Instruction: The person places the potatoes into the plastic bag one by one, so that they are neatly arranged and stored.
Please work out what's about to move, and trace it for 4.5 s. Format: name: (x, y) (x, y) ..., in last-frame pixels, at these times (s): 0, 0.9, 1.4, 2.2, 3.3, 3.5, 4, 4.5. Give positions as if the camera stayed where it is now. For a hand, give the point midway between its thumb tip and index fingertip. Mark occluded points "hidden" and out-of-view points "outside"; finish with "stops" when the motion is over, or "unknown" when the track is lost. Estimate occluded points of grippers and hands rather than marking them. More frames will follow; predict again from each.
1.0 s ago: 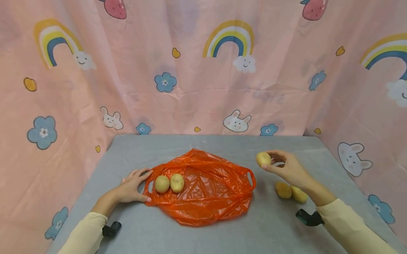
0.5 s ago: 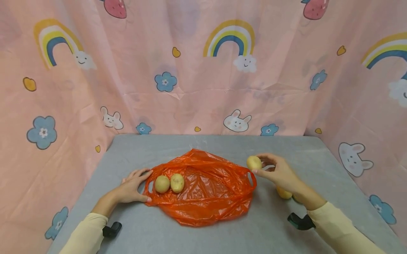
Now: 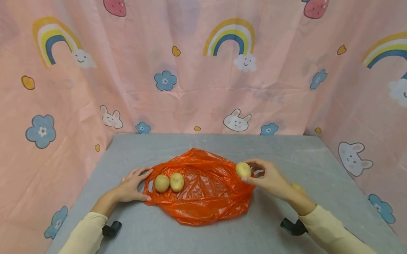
yellow potato: (243, 170) (216, 177) (205, 179) (194, 182) (189, 176) (191, 176) (190, 181) (191, 181)
right hand: (247, 171) (221, 177) (210, 179) (199, 182) (195, 176) (197, 176) (196, 181) (195, 181)

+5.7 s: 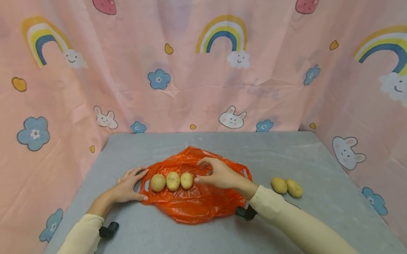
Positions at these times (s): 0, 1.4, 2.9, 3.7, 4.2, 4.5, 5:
yellow potato: (279, 186) hidden (279, 185) (279, 184) (279, 181) (278, 170) (273, 163)
right hand: (202, 172) (247, 165) (280, 182) (279, 183) (281, 180) (280, 169) (274, 162)

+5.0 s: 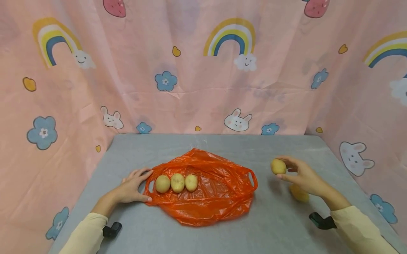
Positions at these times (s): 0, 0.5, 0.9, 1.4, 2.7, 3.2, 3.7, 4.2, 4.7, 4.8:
yellow potato: (279, 167) (268, 164) (258, 164) (247, 161) (213, 170) (208, 181) (207, 182) stops
right hand: (280, 166) (269, 163) (260, 163) (249, 160) (216, 170) (211, 181) (210, 182) stops

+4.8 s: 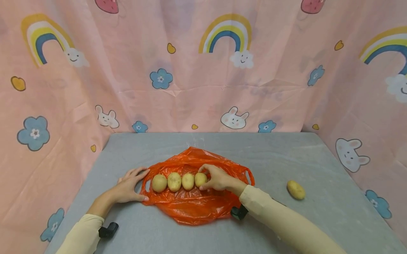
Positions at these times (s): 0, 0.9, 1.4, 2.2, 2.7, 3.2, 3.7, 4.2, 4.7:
right hand: (204, 181) (204, 181) (205, 180) (214, 175) (229, 173) (256, 169) (282, 172) (301, 175) (301, 186)

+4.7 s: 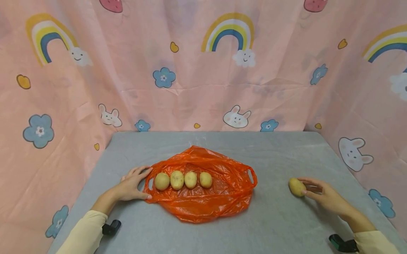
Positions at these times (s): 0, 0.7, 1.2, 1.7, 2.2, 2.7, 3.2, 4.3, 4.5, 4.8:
yellow potato: (297, 187) (295, 188) (296, 187) (296, 186) (290, 179) (281, 175) (275, 172) (255, 168) (250, 167) (243, 168)
right hand: (303, 185) (297, 184) (298, 186) (298, 185) (292, 179) (284, 172) (279, 170) (260, 167) (255, 167) (248, 167)

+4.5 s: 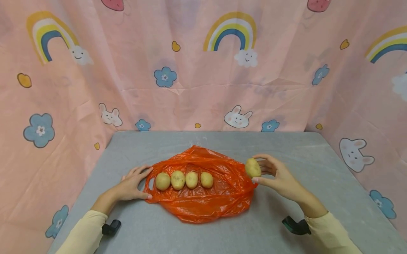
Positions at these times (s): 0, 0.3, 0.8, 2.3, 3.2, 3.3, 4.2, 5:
yellow potato: (252, 168) (245, 168) (233, 171) (218, 179) stops
right hand: (257, 168) (250, 167) (237, 170) (222, 178) stops

